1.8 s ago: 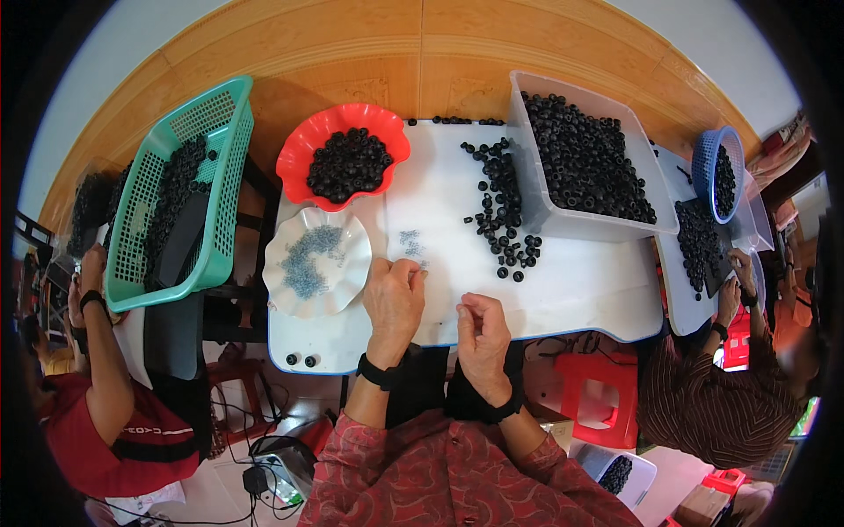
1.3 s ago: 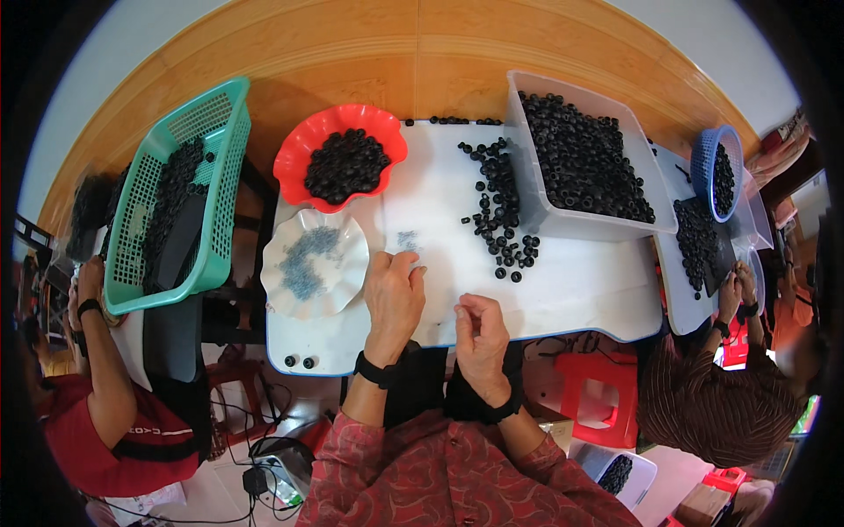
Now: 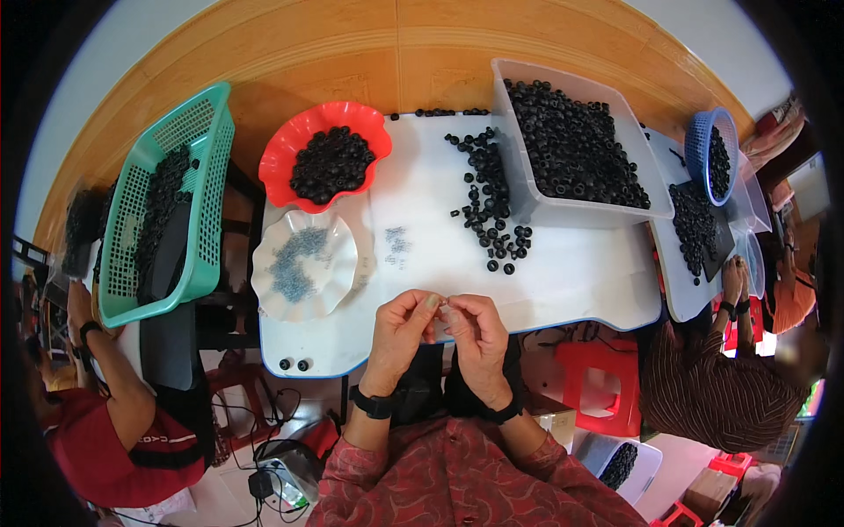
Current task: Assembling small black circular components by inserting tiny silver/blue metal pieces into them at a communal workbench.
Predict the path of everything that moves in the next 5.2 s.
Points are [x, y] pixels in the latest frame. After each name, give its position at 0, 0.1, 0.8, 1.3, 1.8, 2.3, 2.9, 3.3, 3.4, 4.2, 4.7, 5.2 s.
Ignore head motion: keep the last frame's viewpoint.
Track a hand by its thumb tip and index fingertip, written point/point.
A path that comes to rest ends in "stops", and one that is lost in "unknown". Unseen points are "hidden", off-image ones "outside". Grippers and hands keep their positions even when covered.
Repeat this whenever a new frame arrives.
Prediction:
small black plastic wheel: [493, 266] [493, 266] [493, 266] [493, 268] [467, 284] [432, 304] [427, 310] [428, 310] [427, 310] [427, 317] stops
tiny silver-blue metal pin: [442, 304] [448, 304] [470, 304] [511, 278] [506, 277] [468, 280] [435, 306] hidden hidden hidden hidden hidden
left hand: [432, 297]/[444, 302] [440, 300]/[449, 306] [452, 300]/[461, 310] [488, 276]/[490, 263] [483, 282]/[480, 271] [425, 304]/[436, 291] [417, 310]/[429, 297] stops
right hand: [454, 314]/[454, 302] [452, 315]/[455, 301] [473, 313]/[476, 303] [512, 288]/[516, 282] [507, 287]/[511, 282] [472, 289]/[477, 281] [445, 316]/[444, 303] [441, 318]/[440, 303] [439, 318]/[439, 302] [438, 318]/[440, 313] [485, 277]/[485, 270] [497, 267]/[498, 254]

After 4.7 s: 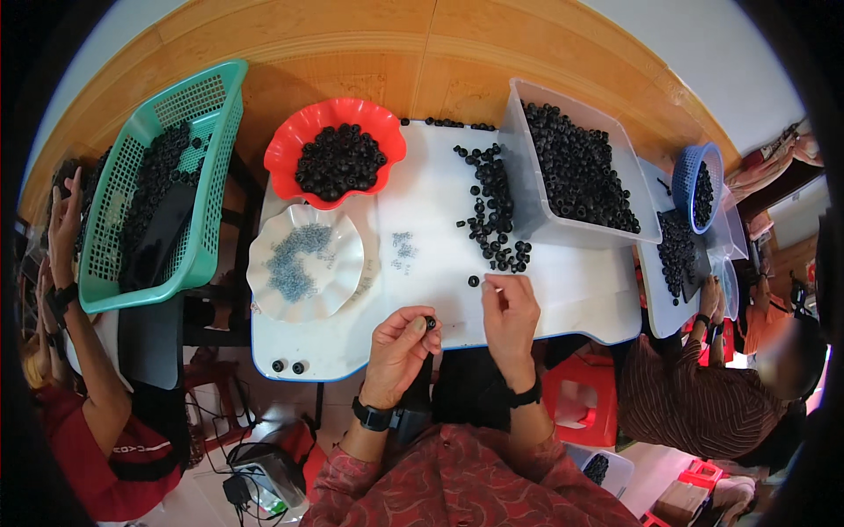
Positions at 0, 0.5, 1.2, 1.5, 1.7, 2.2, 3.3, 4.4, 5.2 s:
small black plastic wheel: hidden [491, 270] [483, 271] [483, 271] [483, 271] [483, 271] [463, 286] [445, 314] [444, 317]
small black plastic wheel: [473, 281] [473, 281] [473, 281] [473, 281] [473, 281] [473, 281] [454, 279] [461, 290] [461, 290]
right hand: [489, 287]/[490, 280] [497, 278]/[499, 266] [531, 282]/[538, 245] [520, 285]/[517, 240] [508, 288]/[499, 242] [496, 289]/[496, 255] [460, 284]/[466, 277] [449, 321]/[446, 307] [448, 323]/[442, 311]

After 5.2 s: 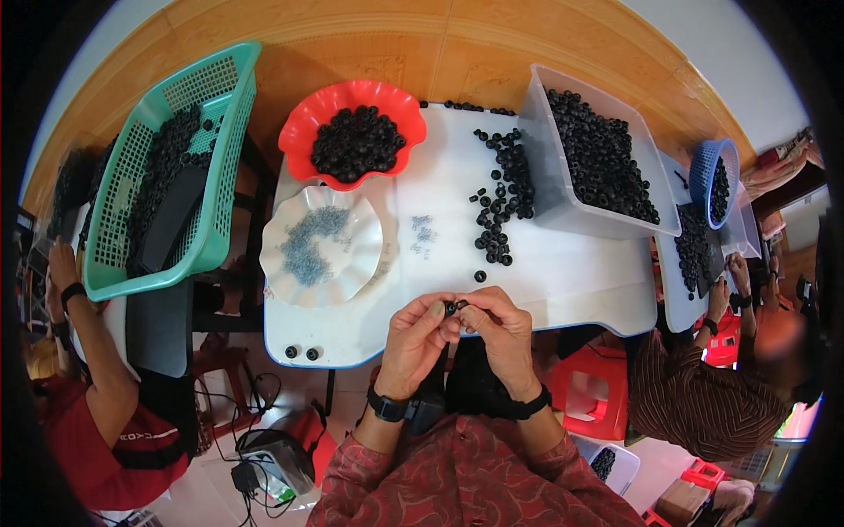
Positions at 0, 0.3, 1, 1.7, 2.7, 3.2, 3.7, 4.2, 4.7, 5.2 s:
left hand: [436, 307]/[451, 297] [438, 303]/[452, 295] [440, 304]/[452, 292] [443, 306]/[455, 293] [457, 313]/[463, 300] [461, 315]/[464, 302] [428, 313]/[443, 296] [446, 326]/[456, 306] stops
right hand: [466, 310]/[461, 297] [465, 310]/[461, 297] [465, 309]/[462, 299] [470, 308]/[468, 298] [471, 318]/[471, 309] [471, 322]/[470, 311] [455, 327]/[460, 303] [427, 329]/[451, 298] stops

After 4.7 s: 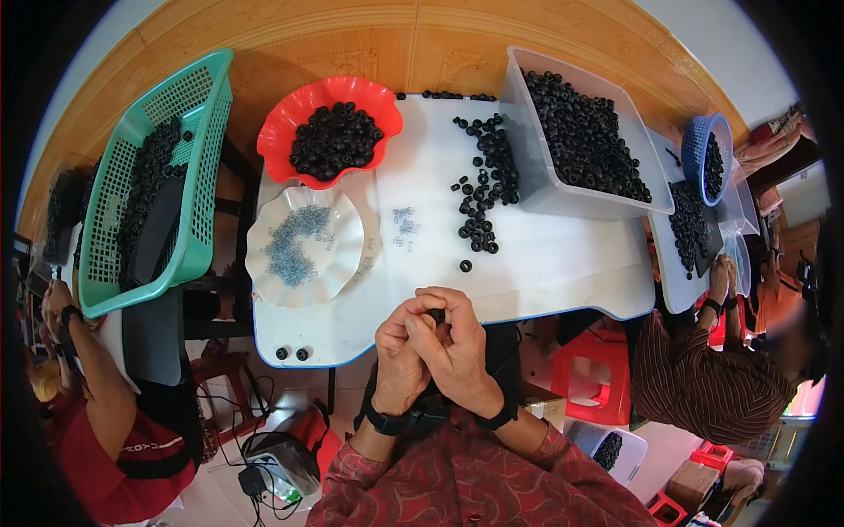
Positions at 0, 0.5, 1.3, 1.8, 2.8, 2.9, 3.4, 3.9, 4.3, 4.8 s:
left hand: [429, 318]/[438, 300] [430, 315]/[441, 296] [409, 314]/[430, 297] [421, 316]/[432, 300] [433, 324]/[436, 305] [445, 328]/[438, 303] [447, 331]/[444, 302] [432, 324]/[439, 300] stops
right hand: [411, 321]/[430, 292] [412, 320]/[432, 292] [398, 339]/[431, 289] [403, 323]/[427, 293] [446, 326]/[438, 315] [452, 323]/[445, 313] [462, 321]/[456, 313] [451, 328]/[452, 315] [445, 333]/[444, 309] [439, 339]/[442, 304]

